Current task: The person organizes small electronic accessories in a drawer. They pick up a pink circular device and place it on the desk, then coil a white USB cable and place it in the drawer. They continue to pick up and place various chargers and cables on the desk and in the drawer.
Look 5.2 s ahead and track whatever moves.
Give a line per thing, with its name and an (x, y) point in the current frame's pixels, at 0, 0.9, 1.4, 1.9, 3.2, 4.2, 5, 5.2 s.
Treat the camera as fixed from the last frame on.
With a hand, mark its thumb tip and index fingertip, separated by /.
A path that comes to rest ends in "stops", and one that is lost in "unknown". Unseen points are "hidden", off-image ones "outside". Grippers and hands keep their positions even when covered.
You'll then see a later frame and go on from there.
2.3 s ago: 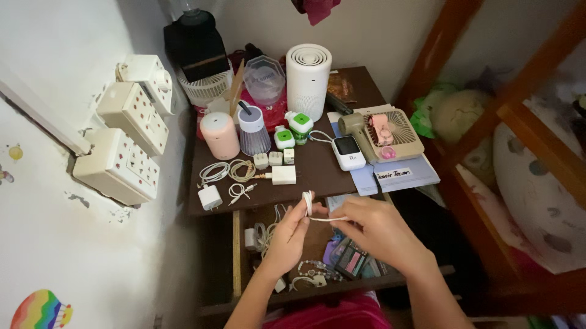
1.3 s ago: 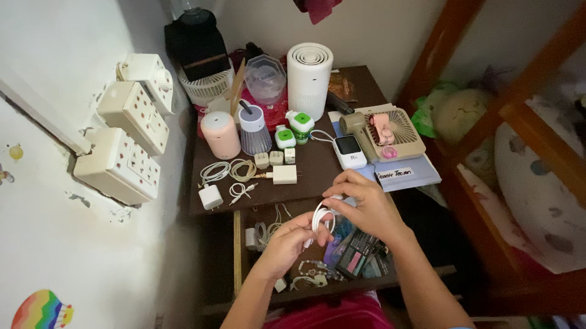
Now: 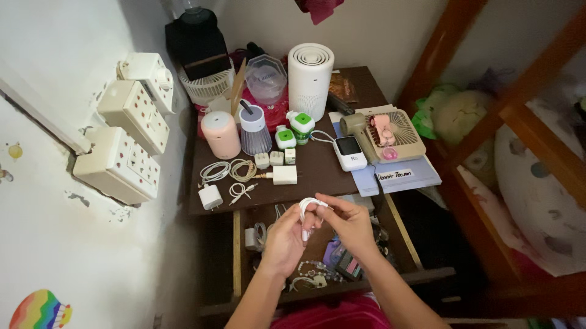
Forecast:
white USB cable: (309, 209) (319, 212) (317, 217) (317, 218) (294, 199) (298, 199) stops
left hand: (295, 208)/(313, 209) (309, 209)/(314, 208) (304, 210)/(309, 213) (306, 205)/(311, 224) (278, 190)/(282, 205) (283, 193)/(292, 209) (284, 196)/(296, 214) (286, 196)/(297, 214)
right hand: (320, 211)/(317, 197) (319, 203)/(312, 194) (313, 209)/(306, 201) (313, 214)/(303, 208) (312, 215)/(304, 210) (318, 209)/(315, 202) stops

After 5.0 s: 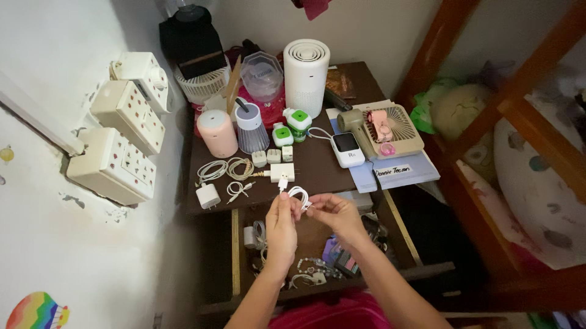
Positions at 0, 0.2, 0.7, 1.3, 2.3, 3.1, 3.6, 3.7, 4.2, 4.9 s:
white USB cable: (298, 197) (298, 197) (301, 197) (292, 198) (298, 202) (308, 208) (302, 202) (301, 204) stops
white twist tie: (307, 207) (307, 207) (308, 209) (308, 211) (308, 220) (305, 229) (312, 248) (313, 237) (317, 217) (314, 216)
left hand: (282, 195)/(294, 212) (283, 195)/(295, 212) (290, 197)/(299, 213) (277, 192)/(285, 203) (283, 193)/(289, 207) (293, 196)/(296, 214) (285, 193)/(289, 210) (285, 194)/(289, 211) (288, 197)/(292, 212) (286, 202)/(285, 216)
right hand: (311, 213)/(310, 202) (311, 212)/(310, 203) (310, 216)/(307, 213) (319, 217)/(312, 209) (319, 214)/(315, 211) (319, 213)/(310, 214) (321, 231)/(317, 234) (324, 224)/(319, 228) (331, 207)/(323, 208) (330, 206)/(324, 206)

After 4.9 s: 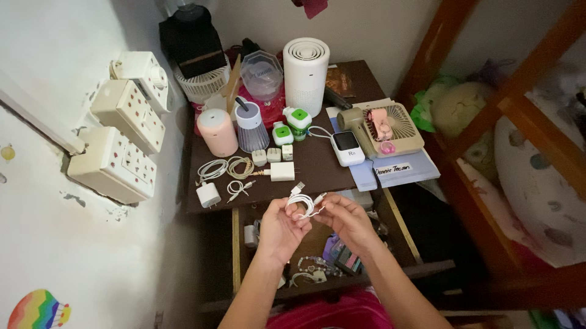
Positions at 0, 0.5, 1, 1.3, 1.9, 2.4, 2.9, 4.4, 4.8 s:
white USB cable: (300, 205) (292, 203) (293, 205) (288, 204) (289, 207) (292, 212) (300, 221) (305, 210) (302, 209)
white twist tie: (314, 214) (309, 214) (307, 216) (309, 218) (307, 215) (320, 221) hidden hidden (304, 197)
left hand: (286, 200)/(285, 214) (280, 198)/(281, 210) (281, 199)/(279, 214) (275, 197)/(272, 212) (278, 198)/(274, 213) (284, 198)/(280, 211) (298, 205)/(294, 201) stops
right hand: (329, 203)/(323, 203) (325, 207)/(319, 206) (322, 209)/(318, 210) (326, 209)/(323, 212) (319, 213)/(319, 210) (326, 204)/(322, 200) (308, 219)/(301, 200) (327, 191)/(313, 180) (312, 198)/(306, 191)

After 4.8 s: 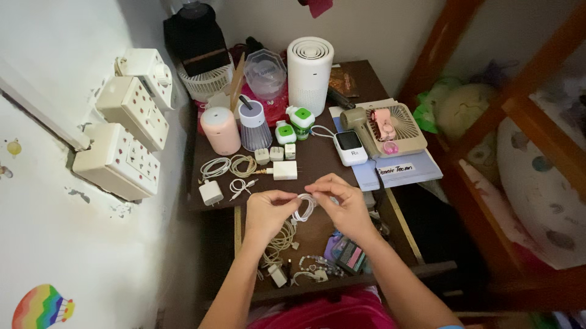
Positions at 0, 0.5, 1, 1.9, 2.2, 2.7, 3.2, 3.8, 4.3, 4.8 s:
white USB cable: (304, 207) (301, 205) (302, 206) (310, 219) (311, 226) (309, 231) (308, 235) (308, 226) (304, 216) (299, 213)
white twist tie: (307, 195) (305, 194) (302, 199) (310, 202) (313, 211) (313, 216) (313, 216) (313, 212) stops
left hand: (299, 201)/(297, 197) (295, 198)/(294, 194) (298, 199)/(296, 195) (306, 212)/(307, 208) (309, 220)/(309, 217) (308, 224)/(309, 221) (309, 225)/(308, 222) (312, 219)/(309, 216) (311, 212)/(307, 209) (312, 212)/(309, 209)
right hand: (315, 195)/(308, 189) (317, 201)/(312, 196) (313, 204)/(309, 200) (320, 203)/(317, 199) (318, 208)/(314, 204) (315, 214)/(313, 203) (317, 222)/(313, 219) (317, 212)/(318, 211) (315, 204)/(317, 202) (318, 207)/(315, 199)

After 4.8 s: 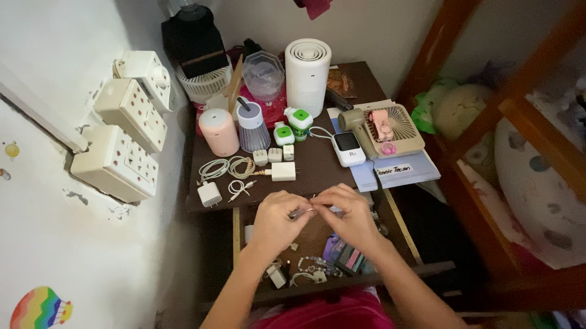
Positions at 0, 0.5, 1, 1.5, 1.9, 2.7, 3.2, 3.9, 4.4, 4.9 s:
white USB cable: (298, 214) (310, 228) (310, 230) (311, 228) (308, 217) (313, 210) (313, 209) (314, 208) (313, 213) (309, 220)
white twist tie: (311, 208) (317, 217) (319, 221) (318, 216) (317, 211) (317, 207) (317, 200) (318, 200) (317, 205) (313, 203)
left hand: (311, 213)/(308, 210) (310, 226)/(308, 219) (309, 228)/(308, 221) (311, 225)/(309, 218) (315, 219)/(310, 216) (314, 215)/(312, 206) (314, 210)/(310, 202) (315, 210)/(310, 202) (313, 213)/(310, 207) (306, 211)/(305, 209)
right hand: (317, 208)/(314, 200) (323, 222)/(314, 212) (324, 228)/(318, 219) (322, 224)/(320, 216) (322, 212)/(323, 211) (324, 206)/(323, 206) (326, 205)/(322, 201) (326, 199)/(323, 196) (323, 214)/(317, 203) (313, 215)/(309, 206)

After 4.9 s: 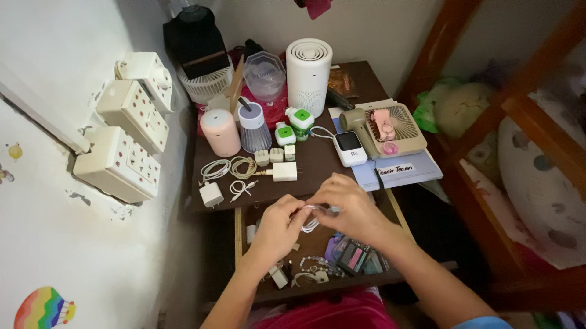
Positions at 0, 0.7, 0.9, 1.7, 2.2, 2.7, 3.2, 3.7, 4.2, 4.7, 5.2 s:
white USB cable: (310, 218) (307, 214) (309, 216) (310, 217) (308, 214) (310, 209) (310, 219) (307, 226) (240, 188) (246, 185) (245, 179)
white twist tie: (314, 202) (309, 200) (312, 202) (314, 204) (312, 200) (311, 197) (310, 208) (306, 215) hidden hidden hidden
left hand: (307, 210)/(307, 208) (302, 203)/(308, 215) (302, 203)/(309, 214) (305, 202)/(312, 212) (309, 209)/(308, 204) (306, 204)/(307, 195) (305, 217)/(306, 212) (299, 223)/(303, 219) (242, 196)/(241, 194) (244, 182)/(238, 177) (231, 177)/(230, 177)
right hand: (314, 214)/(311, 205) (313, 207)/(304, 190) (315, 209)/(308, 196) (317, 209)/(313, 202) (317, 209)/(315, 202) (317, 206)/(313, 191) (317, 214)/(313, 203) (314, 218)/(309, 209) (326, 223)/(323, 208) (327, 228)/(323, 216) (335, 227)/(332, 217)

